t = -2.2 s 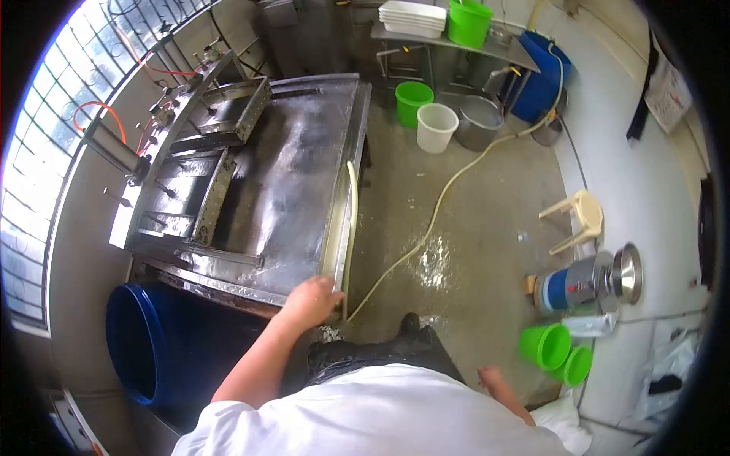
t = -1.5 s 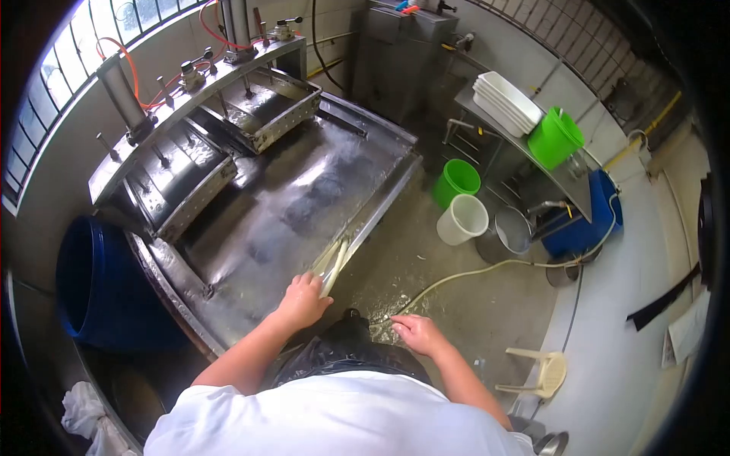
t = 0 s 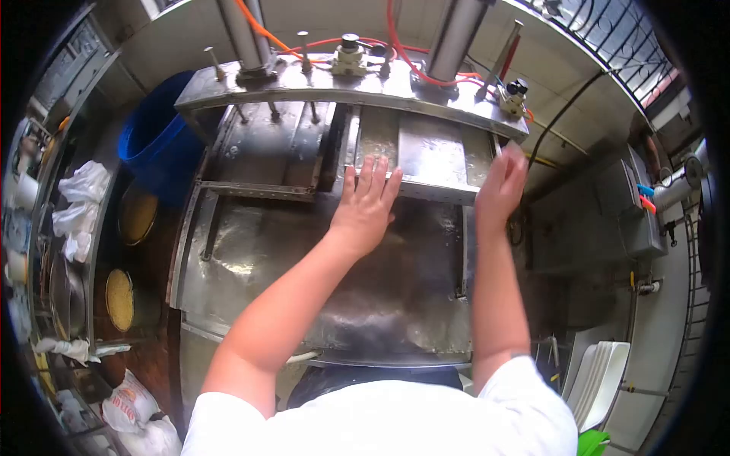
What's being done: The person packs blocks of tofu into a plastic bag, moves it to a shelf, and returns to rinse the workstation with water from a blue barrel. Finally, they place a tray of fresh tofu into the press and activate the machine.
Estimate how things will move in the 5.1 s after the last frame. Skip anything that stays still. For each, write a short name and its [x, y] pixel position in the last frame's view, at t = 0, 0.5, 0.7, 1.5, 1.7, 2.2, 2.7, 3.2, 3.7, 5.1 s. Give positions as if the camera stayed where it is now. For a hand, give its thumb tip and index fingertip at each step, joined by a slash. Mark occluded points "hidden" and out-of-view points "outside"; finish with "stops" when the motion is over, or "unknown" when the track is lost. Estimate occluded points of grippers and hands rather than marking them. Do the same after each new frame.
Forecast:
metal tray of tofu: [413, 173] [423, 182] [421, 181] [397, 309] [382, 315] [343, 315] [375, 306] [402, 302] [405, 271] [404, 202]
left hand: [391, 217]/[393, 170] [282, 374]/[267, 354] [260, 384]/[249, 371] [343, 283]/[341, 280] [323, 322]/[318, 321] [242, 332]/[240, 327] [371, 413]/[370, 410] [333, 341]/[320, 337] [340, 282]/[330, 292] [347, 155]/[346, 153]
right hand: [501, 151]/[508, 146] [439, 182]/[422, 179] [424, 189]/[413, 190] [431, 388]/[432, 388] [424, 397]/[430, 393] [444, 323]/[459, 306] [417, 367]/[436, 345] [461, 363]/[477, 339] [466, 304]/[480, 289] [500, 162]/[501, 164]

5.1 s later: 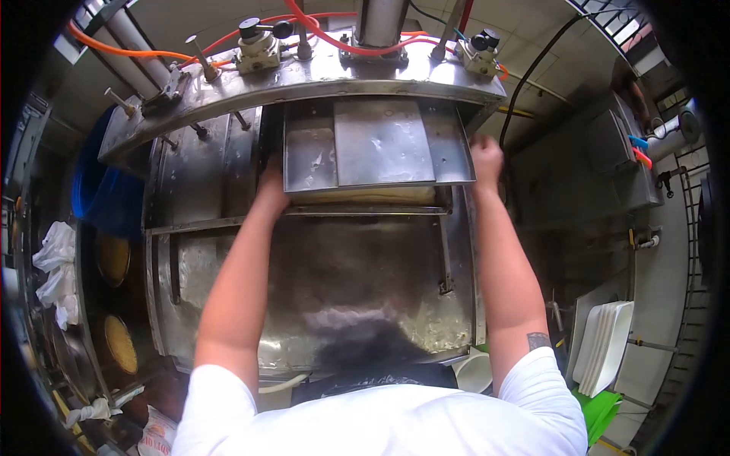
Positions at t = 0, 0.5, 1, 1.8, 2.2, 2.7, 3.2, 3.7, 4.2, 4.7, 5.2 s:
metal tray of tofu: [365, 196] [367, 181] stops
cream rubber hose: [283, 385] [283, 385] [283, 385] [283, 385] [283, 385] [283, 385] [283, 385] [283, 385] [283, 385] [272, 387] [304, 445]
left hand: [284, 161]/[285, 156] [288, 203]/[299, 216] [363, 220]/[376, 206] [305, 354]/[307, 353] [286, 355]/[283, 362] [436, 360]/[424, 356] [407, 371]/[390, 375] [359, 417]/[351, 428] [357, 386]/[348, 392] [301, 396]/[283, 392] outside/[325, 455]
right hand: [473, 133]/[475, 134] [458, 18]/[490, 27] [514, 45]/[505, 39] [506, 237]/[503, 232] [495, 340]/[492, 339] [519, 342]/[519, 338] [519, 345]/[517, 347] [503, 354]/[500, 355] [506, 345]/[504, 346] [507, 335]/[505, 333] [376, 411]/[375, 389]

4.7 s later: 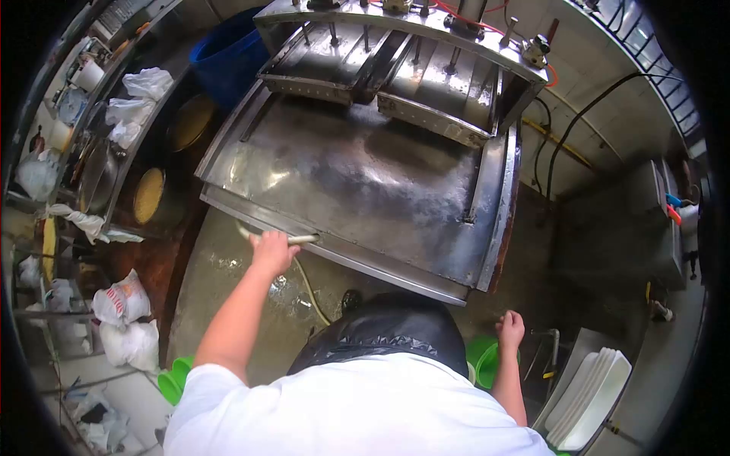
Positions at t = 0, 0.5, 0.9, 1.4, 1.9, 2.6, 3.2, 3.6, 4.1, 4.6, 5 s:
cream rubber hose: [274, 239] [263, 305] [279, 307] [247, 266] [243, 248] [242, 210] stops
left hand: [298, 245]/[284, 236] [289, 309]/[280, 306] [310, 310]/[303, 308] [265, 260]/[257, 265] [301, 245]/[294, 240] [237, 347]/[231, 342] [184, 363]/[183, 363] [169, 298]/[171, 305] [142, 252]/[141, 260] [166, 164]/[165, 170] [181, 47]/[181, 48]
right hand: [507, 309]/[505, 309] [364, 260]/[372, 251] [366, 239]/[372, 228] [413, 320]/[414, 318] [420, 404]/[422, 405] [399, 409]/[397, 412] [236, 314]/[246, 311] [173, 248]/[182, 248] [164, 160]/[171, 158] [177, 140]/[187, 139] [193, 47]/[197, 43]

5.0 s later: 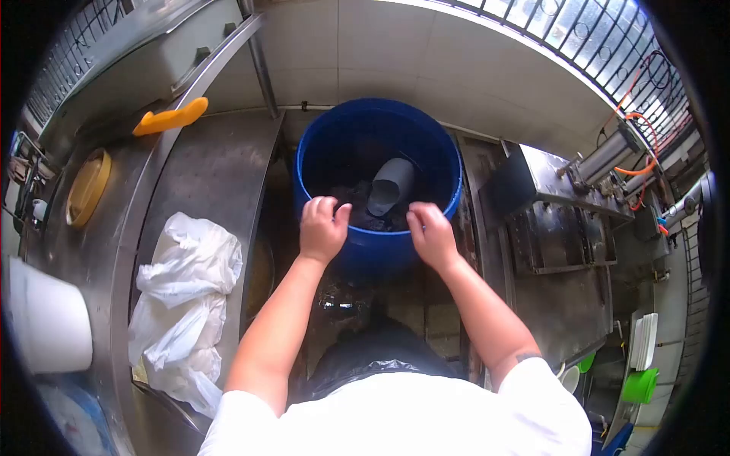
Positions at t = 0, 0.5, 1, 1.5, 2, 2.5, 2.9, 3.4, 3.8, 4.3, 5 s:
white plastic jug scoop: [390, 187] [390, 187] [378, 172] [369, 189] [378, 183] [543, 183] [589, 334] [636, 311] [580, 364] [650, 331] [387, 148]
left hand: [348, 202]/[336, 202] [359, 183]/[351, 193] [357, 183]/[349, 191] [357, 184]/[350, 190] [364, 184]/[355, 194] [373, 195]/[355, 206] stops
right hand: [410, 215]/[412, 205] [376, 197]/[388, 192] [368, 182]/[376, 169] [362, 202]/[364, 198] [373, 176]/[380, 176] [550, 201]/[560, 195] [608, 294]/[610, 289] [658, 278]/[667, 273] [604, 331]/[604, 325] [642, 293]/[642, 291] [390, 176]/[397, 168]

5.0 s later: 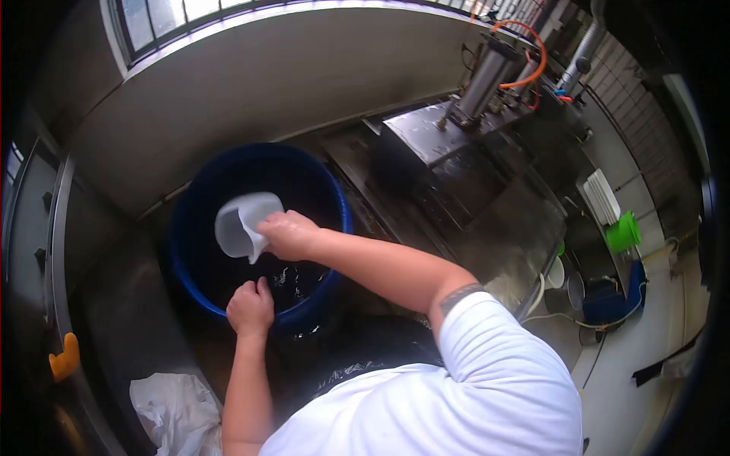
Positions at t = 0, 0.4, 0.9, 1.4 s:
white plastic jug scoop: [246, 225] [289, 235] [265, 263] [240, 255]
left hand: [261, 276]/[256, 293] [253, 274]/[250, 289] [246, 277]/[244, 289] [214, 280]/[201, 276]
right hand: [267, 249]/[269, 235] [283, 260]/[284, 249] [263, 257]/[266, 246] [198, 240]/[198, 220]

